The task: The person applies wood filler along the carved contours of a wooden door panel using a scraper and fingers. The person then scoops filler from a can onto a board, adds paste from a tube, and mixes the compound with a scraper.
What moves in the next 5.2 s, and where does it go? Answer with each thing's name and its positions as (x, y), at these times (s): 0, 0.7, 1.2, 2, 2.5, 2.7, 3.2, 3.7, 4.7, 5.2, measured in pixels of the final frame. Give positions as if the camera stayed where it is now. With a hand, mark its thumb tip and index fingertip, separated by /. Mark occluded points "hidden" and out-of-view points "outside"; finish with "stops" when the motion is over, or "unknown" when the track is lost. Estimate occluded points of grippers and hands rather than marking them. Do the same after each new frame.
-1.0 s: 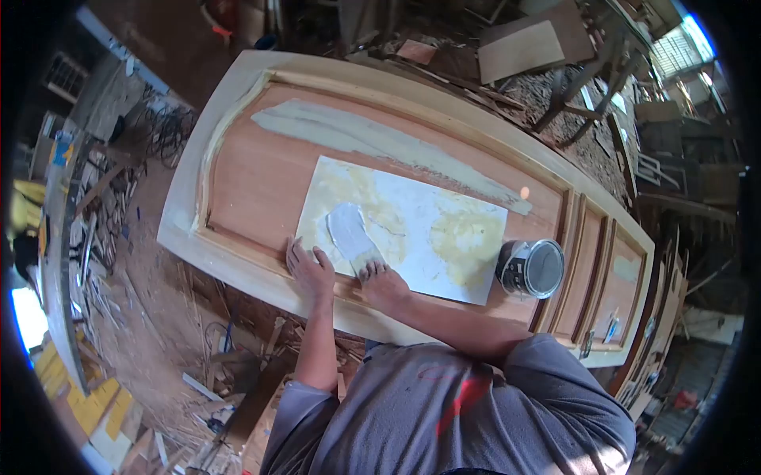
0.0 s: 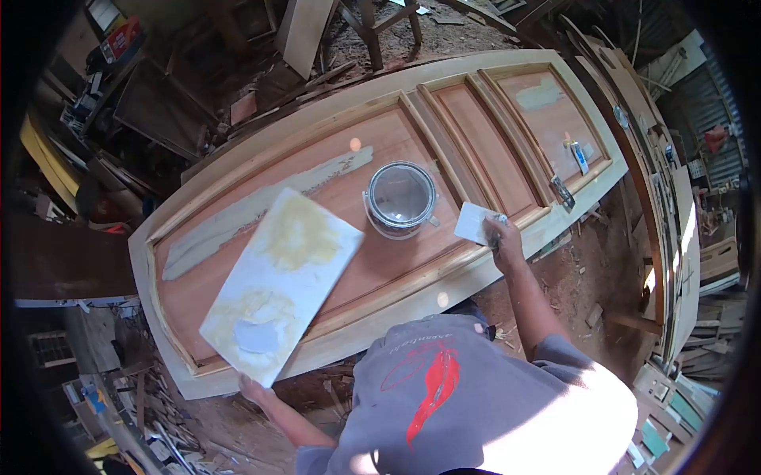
white stained mixing board: (282, 285) (282, 351) (290, 281) stops
wide-blade scraper: (478, 224) (514, 217) (556, 218) (633, 198) (618, 177) (601, 183) (470, 266) (420, 245) stops
white and blue paste tube: (579, 157) (579, 157) (579, 157) (582, 157) (580, 168) (547, 219) (448, 358) (412, 375) (391, 304) (375, 297)
left hand: (240, 368)/(243, 362) (339, 393)/(337, 390) (481, 238)/(483, 244) (591, 156)/(578, 146) (585, 161)/(583, 159) (549, 201)/(550, 200) (433, 358)/(440, 349) (390, 380)/(397, 374) (362, 301)/(369, 297) (345, 289)/(352, 287)
right hand: (490, 217)/(486, 216) (520, 210)/(514, 210) (564, 214)/(558, 213) (640, 197)/(636, 194) (625, 176)/(620, 173) (607, 179)/(601, 175) (475, 258)/(472, 254) (422, 244)/(425, 220) (371, 296)/(377, 296) (346, 284)/(363, 287)

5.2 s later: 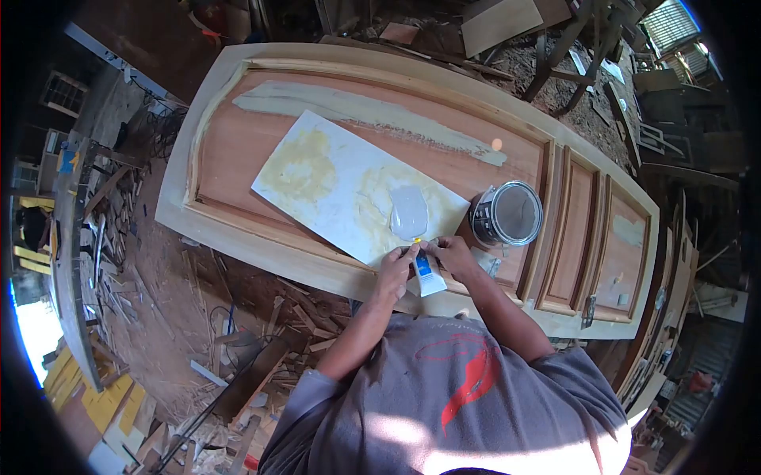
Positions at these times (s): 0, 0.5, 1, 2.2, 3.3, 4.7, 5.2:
wide-blade scraper: (486, 262) (486, 262) (486, 262) (486, 262) (486, 262) (386, 170) (402, 223)
white and blue paste tube: (426, 271) (430, 262) (432, 262) (429, 262) (536, 266) hidden hidden
left hand: (414, 245)/(418, 248) (417, 241)/(423, 245) (420, 241)/(423, 243) (416, 242)/(420, 245) (409, 255)/(406, 247) (385, 272)/(355, 241) unknown
right hand: (422, 243)/(428, 256) (424, 241)/(430, 253) (425, 241)/(432, 253) (422, 242)/(427, 253) (538, 258)/(535, 252) (390, 161)/(379, 157) (422, 217)/(405, 214)

